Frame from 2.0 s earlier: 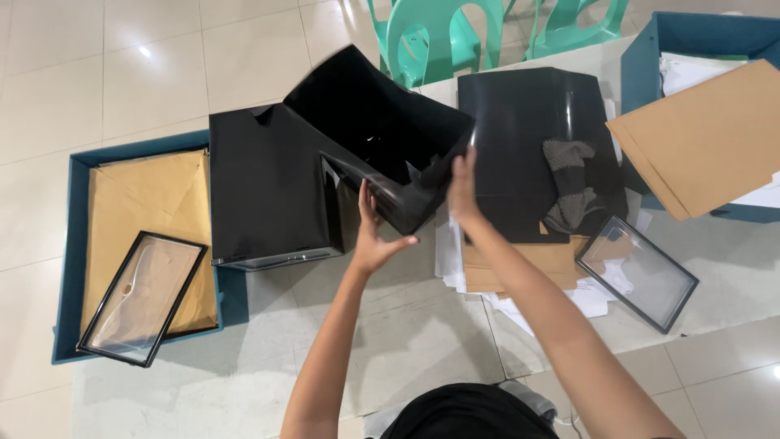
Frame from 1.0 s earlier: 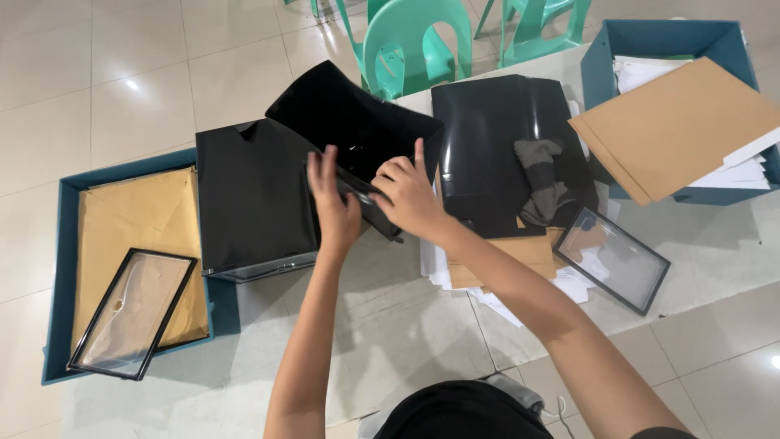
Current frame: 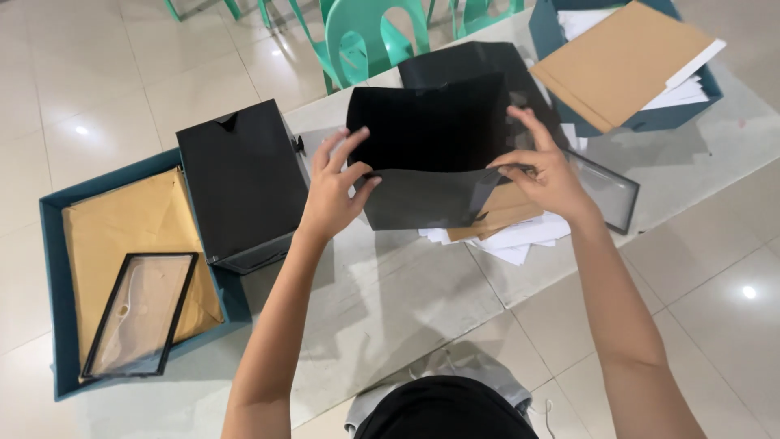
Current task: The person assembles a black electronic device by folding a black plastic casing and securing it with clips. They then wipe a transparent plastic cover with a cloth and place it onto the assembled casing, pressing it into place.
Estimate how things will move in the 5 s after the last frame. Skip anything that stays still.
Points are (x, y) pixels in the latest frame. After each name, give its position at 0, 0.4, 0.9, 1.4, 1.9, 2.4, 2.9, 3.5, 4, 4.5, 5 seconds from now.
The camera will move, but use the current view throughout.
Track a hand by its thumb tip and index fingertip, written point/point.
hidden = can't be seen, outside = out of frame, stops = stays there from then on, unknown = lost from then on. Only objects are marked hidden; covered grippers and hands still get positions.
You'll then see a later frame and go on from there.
black plastic box casing: (427, 152) (426, 198) (434, 209) (414, 202) (386, 206) (352, 171) stops
transparent cover with black frame: (597, 193) (597, 193) (597, 193) (597, 193) (597, 193) (597, 193) (583, 176) (571, 151) (501, 147) (490, 164) (554, 112)
gray cloth: (519, 107) (519, 107) (519, 107) (519, 107) (519, 107) (519, 107) (519, 107) (519, 107) (519, 107) (503, 115) (525, 89)
left hand: (374, 180)/(368, 172) (404, 229)/(387, 236) (434, 254)/(423, 261) (403, 227)/(396, 227) (373, 236)/(357, 230) (387, 194)/(387, 191) (466, 204)/(475, 186) (505, 200)/(491, 193) (443, 187)/(438, 180) (427, 195)/(430, 192) (483, 162)/(461, 139)
right hand: (503, 174)/(493, 166) (505, 205)/(520, 194) (520, 194)/(522, 178) (544, 213)/(541, 190) (540, 215)/(537, 192) (534, 217)/(533, 196) (535, 210)/(542, 183) (532, 184)/(535, 170) (484, 149)/(479, 143) (495, 132)/(493, 112) (497, 132)/(495, 101)

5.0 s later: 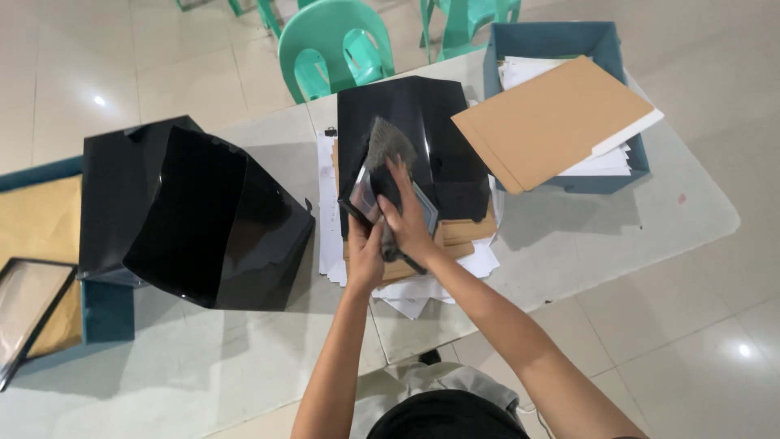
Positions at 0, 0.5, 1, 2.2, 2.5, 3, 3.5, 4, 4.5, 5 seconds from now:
transparent cover with black frame: (390, 207) (359, 244) (355, 246) (366, 240) (373, 226) (341, 195) (320, 174) (378, 178) (376, 196) (383, 195)
gray cloth: (390, 165) (387, 161) (389, 157) (373, 143) (354, 149) (378, 170) (397, 162) (437, 195) (363, 216) (355, 199)
left hand: (380, 222)/(361, 193) (375, 240)/(361, 198) (381, 230)/(372, 189) (350, 185)/(380, 169) (349, 182)/(397, 176) (329, 163)/(344, 145) (309, 148)/(328, 121) (340, 146)/(354, 146) (369, 173)/(371, 146) (369, 185)/(380, 167)
right hand: (381, 198)/(389, 161) (395, 162)/(401, 132) (381, 184)/(407, 149) (379, 165)/(394, 128) (354, 179)/(358, 144) (368, 201)/(383, 163) (404, 184)/(424, 151) (435, 185)/(442, 157) (380, 220)/(384, 182) (381, 197)/(385, 167)

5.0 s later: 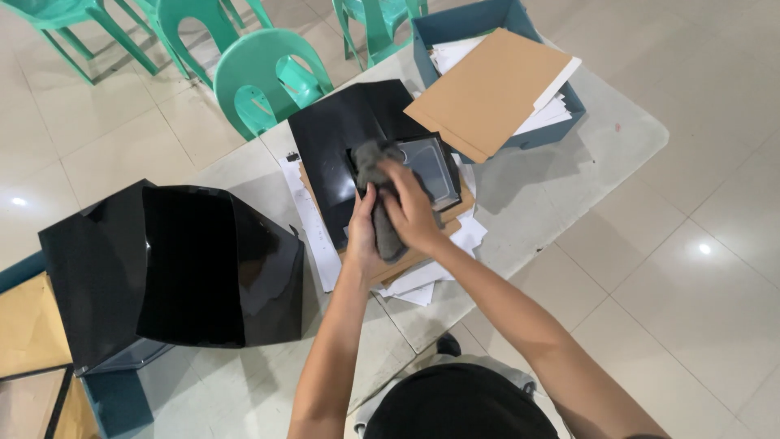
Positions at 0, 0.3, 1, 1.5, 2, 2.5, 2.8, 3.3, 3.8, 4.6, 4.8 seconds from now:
black plastic box casing: (221, 267) (221, 267) (221, 267) (221, 267) (221, 267) (221, 267) (221, 267) (221, 267) (221, 267) (221, 267) (157, 293)
transparent cover with black frame: (408, 180) (408, 200) (410, 199) (409, 183) (390, 170) (367, 159) (398, 180) (400, 205) (371, 190) (314, 166) (296, 183)
gray cloth: (381, 193) (437, 164) (408, 167) (366, 190) (371, 212) (420, 139) (377, 201) (451, 181) (425, 200) stops
left hand: (369, 187)/(372, 169) (378, 198)/(373, 169) (367, 194)/(368, 167) (339, 186)/(372, 177) (323, 184)/(334, 161) (320, 182)/(316, 150) (354, 195)/(359, 181) (363, 211)/(354, 179) (364, 226)/(361, 198) (268, 292)/(141, 320) (257, 306)/(109, 337)
right hand: (385, 194)/(382, 164) (444, 151)/(450, 128) (424, 171)/(418, 138) (372, 194)/(357, 171) (365, 218)/(349, 197) (423, 156)/(421, 124) (361, 206)/(365, 172) (460, 132)/(462, 132) (421, 128)/(411, 138) (370, 124)/(355, 118) (346, 131)/(339, 120)

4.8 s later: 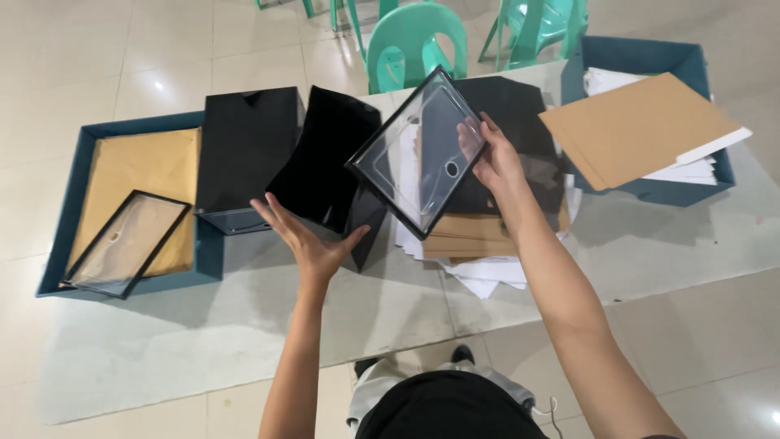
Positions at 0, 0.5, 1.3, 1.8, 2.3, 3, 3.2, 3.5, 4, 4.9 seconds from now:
black plastic box casing: (331, 173) (332, 167) (365, 207) (386, 206) (386, 213) (385, 218) (383, 216) (383, 215) (382, 214) (377, 212)
transparent cover with black frame: (422, 151) (379, 158) (374, 167) (398, 170) (385, 175) (390, 167) (387, 166) (388, 166) (381, 163) (376, 168)
left hand: (367, 230)/(267, 197) (346, 240)/(277, 173) (341, 237)/(310, 185) (338, 200)/(321, 172) (328, 205)/(316, 174) (318, 205)/(317, 172) (318, 201)/(318, 174) (321, 205)/(319, 187) (318, 207)/(321, 191) (315, 211)/(312, 190)
right hand: (487, 123)/(484, 112) (444, 125)/(443, 114) (450, 164)/(464, 161) (453, 196)/(464, 170) (368, 216)/(347, 186) (371, 208)/(348, 186) (370, 207)/(345, 187) (367, 205)/(343, 186) (376, 201)/(340, 191) (381, 205)/(335, 201)

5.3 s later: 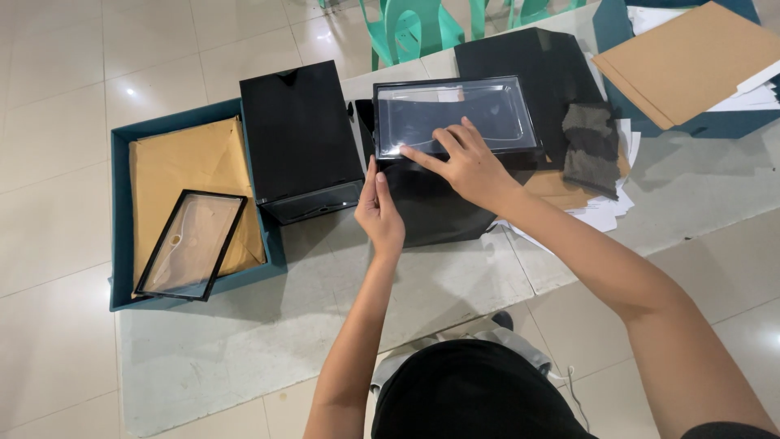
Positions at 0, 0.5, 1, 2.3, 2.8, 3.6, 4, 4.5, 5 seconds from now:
transparent cover with black frame: (455, 118) (450, 118) (441, 119) (453, 117) (431, 128) (453, 136) (447, 141) stops
left hand: (381, 176)/(373, 157) (377, 175)/(369, 156) (380, 177)/(366, 153) (377, 174)/(374, 152) (343, 128)/(349, 108) (363, 138)/(371, 133) stops
right hand: (445, 158)/(404, 151) (440, 159)/(404, 151) (421, 168)/(396, 156) (442, 163)/(404, 156) (426, 180)/(389, 175) (462, 182)/(425, 187) (458, 191)/(421, 195) (380, 144)/(365, 101) (373, 155)/(366, 115)

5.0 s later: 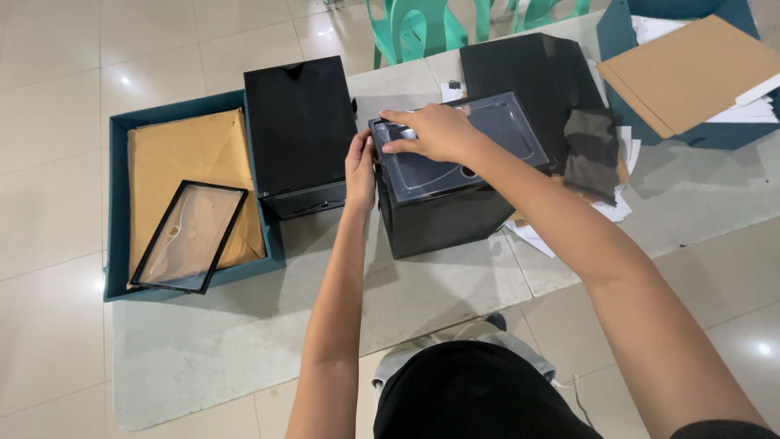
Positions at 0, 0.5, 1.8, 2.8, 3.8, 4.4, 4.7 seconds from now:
transparent cover with black frame: (458, 148) (459, 147) (464, 155) (459, 153) (455, 154) (452, 150) (442, 167)
left hand: (370, 139)/(378, 130) (366, 136)/(376, 127) (425, 218)/(375, 167) (360, 169)/(368, 129) (382, 201)/(370, 164) (451, 171)/(415, 137) (464, 175)/(416, 161)
right hand: (387, 155)/(380, 113) (382, 156)/(382, 116) (424, 231)/(378, 126) (420, 230)/(375, 127) (395, 199)/(379, 124) (506, 136)/(503, 93) (510, 126)/(496, 108)

